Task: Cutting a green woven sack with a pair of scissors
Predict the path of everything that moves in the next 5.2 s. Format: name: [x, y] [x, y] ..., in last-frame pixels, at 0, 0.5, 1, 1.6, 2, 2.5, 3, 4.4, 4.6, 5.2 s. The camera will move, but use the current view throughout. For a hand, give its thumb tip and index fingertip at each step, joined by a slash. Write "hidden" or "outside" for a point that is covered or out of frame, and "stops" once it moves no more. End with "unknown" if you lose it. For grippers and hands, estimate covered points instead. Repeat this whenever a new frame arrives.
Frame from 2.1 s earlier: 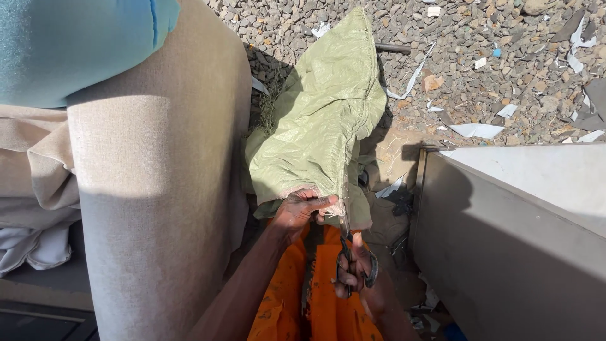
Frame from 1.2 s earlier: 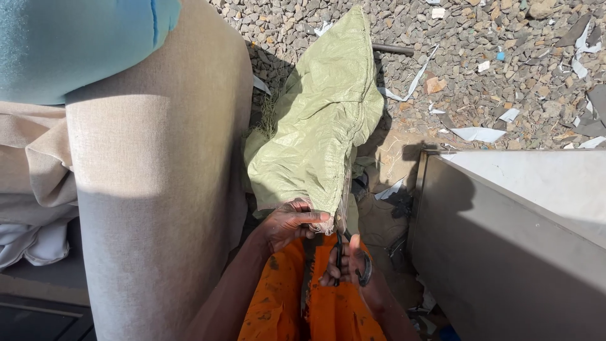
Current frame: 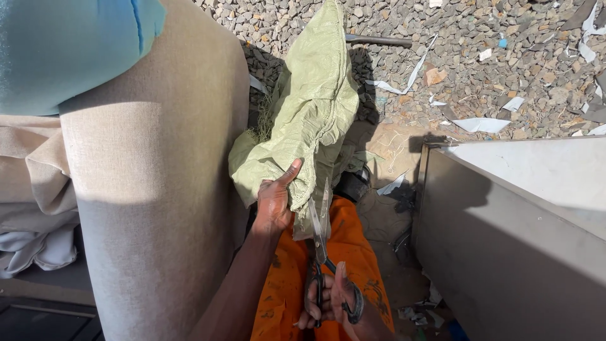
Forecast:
green woven sack: [308, 118] [306, 123] [304, 121] [307, 127] [314, 127] [313, 129] [299, 134] [284, 136] [288, 125] [289, 109]
large black-handled scissors: [322, 251] [325, 224] [326, 221] [335, 221] [348, 207] [349, 208] [337, 226] [340, 198] [343, 199] [348, 222]
left hand: [301, 164]/[272, 191] [307, 177]/[293, 191] [313, 182]/[301, 168] [311, 223]/[321, 190] [323, 207]/[325, 201] [258, 204]/[291, 182] [310, 156]/[314, 156] [305, 158]/[322, 145] [324, 138]/[325, 130] [306, 135]/[291, 138]
right hand: [345, 264]/[307, 291] [341, 230]/[320, 251] [340, 232]/[317, 257] [351, 230]/[322, 249] [363, 217]/[336, 238] [364, 220]/[342, 243] [352, 239]/[325, 264] [340, 222]/[349, 247] [345, 222]/[349, 247] [349, 247]/[350, 272]

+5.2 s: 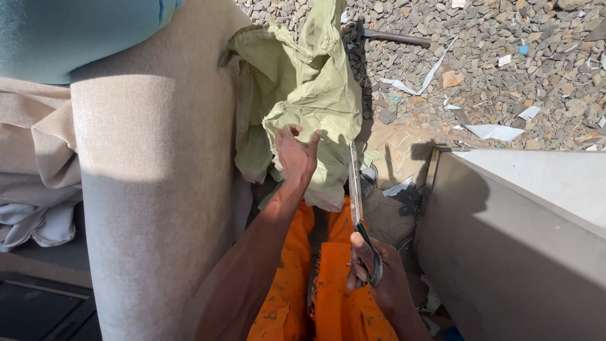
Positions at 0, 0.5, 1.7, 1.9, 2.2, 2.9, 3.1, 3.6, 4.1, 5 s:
green woven sack: [303, 99] [303, 91] [314, 130] [320, 148] [335, 160] [334, 148] [341, 151] [335, 151] [324, 157] [300, 146]
large black-handled scissors: [358, 218] [383, 225] [363, 178] [376, 229] [416, 240] [374, 230] [386, 225] [373, 220] [375, 207] [357, 227]
left hand: [318, 127]/[302, 130] [325, 151]/[322, 155] [307, 200]/[318, 194] [264, 140]/[281, 136] [296, 110]/[298, 113] [334, 166]/[355, 164] [341, 177]/[386, 185] [325, 180]/[378, 179] [328, 191]/[381, 190] [339, 144]/[331, 162]
right hand: [358, 244]/[356, 270] [378, 244]/[379, 268] [347, 210]/[364, 193] [370, 266]/[376, 249] [408, 282]/[425, 269] [400, 253]/[358, 270] [411, 242]/[376, 267] [401, 244]/[355, 261] [413, 228]/[354, 249] [360, 258]/[362, 283]

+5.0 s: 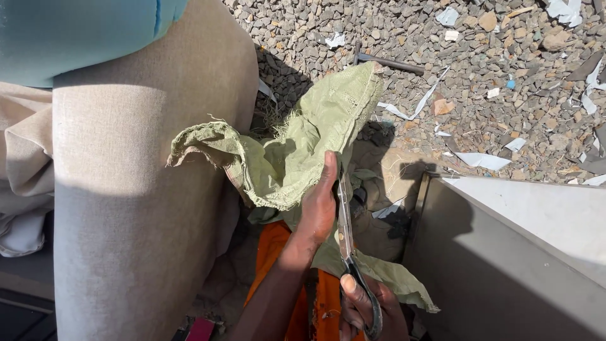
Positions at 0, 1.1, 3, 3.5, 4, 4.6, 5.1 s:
green woven sack: [294, 163] [299, 171] [288, 187] [286, 190] [299, 203] [301, 211] [299, 217]
large black-handled scissors: [347, 248] [348, 245] hidden [343, 259] [320, 289] [325, 285] [332, 274]
left hand: [333, 164]/[324, 180] [311, 188]/[359, 184] [281, 196]/[334, 197] [293, 206]/[329, 197] [301, 227]/[297, 224] [302, 262]/[287, 275] [304, 272]/[310, 280]
right hand: [348, 280]/[350, 307] [373, 277]/[330, 291] unknown

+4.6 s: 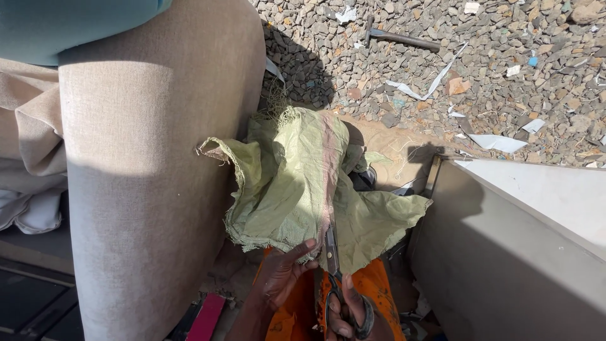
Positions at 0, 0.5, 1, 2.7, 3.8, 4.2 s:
green woven sack: [311, 194] [309, 200] [304, 203] [294, 223] [310, 201] [315, 193]
large black-handled scissors: [333, 267] [341, 257] [345, 241] [336, 215] [315, 285] [341, 283]
left hand: [312, 244]/[297, 257] [313, 254]/[320, 262] [314, 271]/[320, 280] [218, 316]/[224, 310] [294, 200]/[311, 190] [316, 230]/[339, 247]
right hand: [351, 279]/[331, 300] [363, 266]/[334, 286] [366, 246]/[342, 272] [341, 226]/[342, 254] [321, 316]/[323, 332] [362, 292]/[328, 330]

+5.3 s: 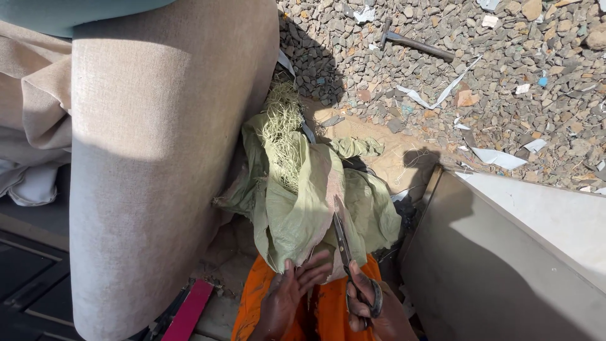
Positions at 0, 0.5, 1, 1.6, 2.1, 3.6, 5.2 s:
green woven sack: [312, 194] [306, 188] [324, 155] [328, 172] [323, 169] [323, 164] [318, 169]
large black-handled scissors: [347, 258] [337, 274] [328, 288] [344, 267] [341, 257] [343, 221] [333, 250]
left hand: [287, 261]/[322, 251] [310, 200]/[323, 238] [319, 255]/[304, 228] [313, 244]/[328, 246] [286, 238]/[321, 236] [292, 224]/[324, 252] [326, 196]/[338, 198]

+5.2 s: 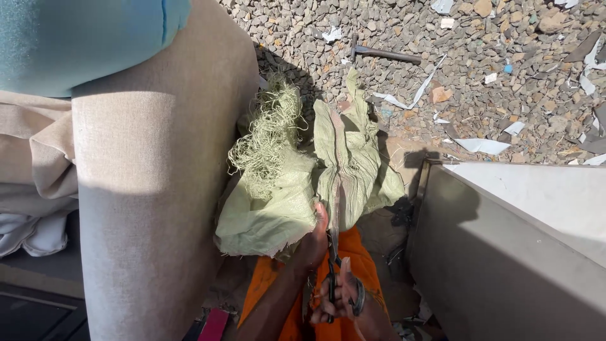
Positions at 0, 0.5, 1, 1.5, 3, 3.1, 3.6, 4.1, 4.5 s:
green woven sack: [308, 180] [300, 187] [292, 188] [272, 177] outside outside outside outside outside
large black-handled scissors: [333, 256] [337, 249] [342, 263] hidden outside outside outside outside outside
left hand: [318, 204]/[332, 206] [301, 224]/[297, 242] [273, 241]/[291, 222] [245, 259]/[309, 242] outside outside outside outside outside/[173, 308]
right hand: [350, 261]/[321, 291] [348, 254]/[331, 275] [368, 263]/[331, 310] unknown

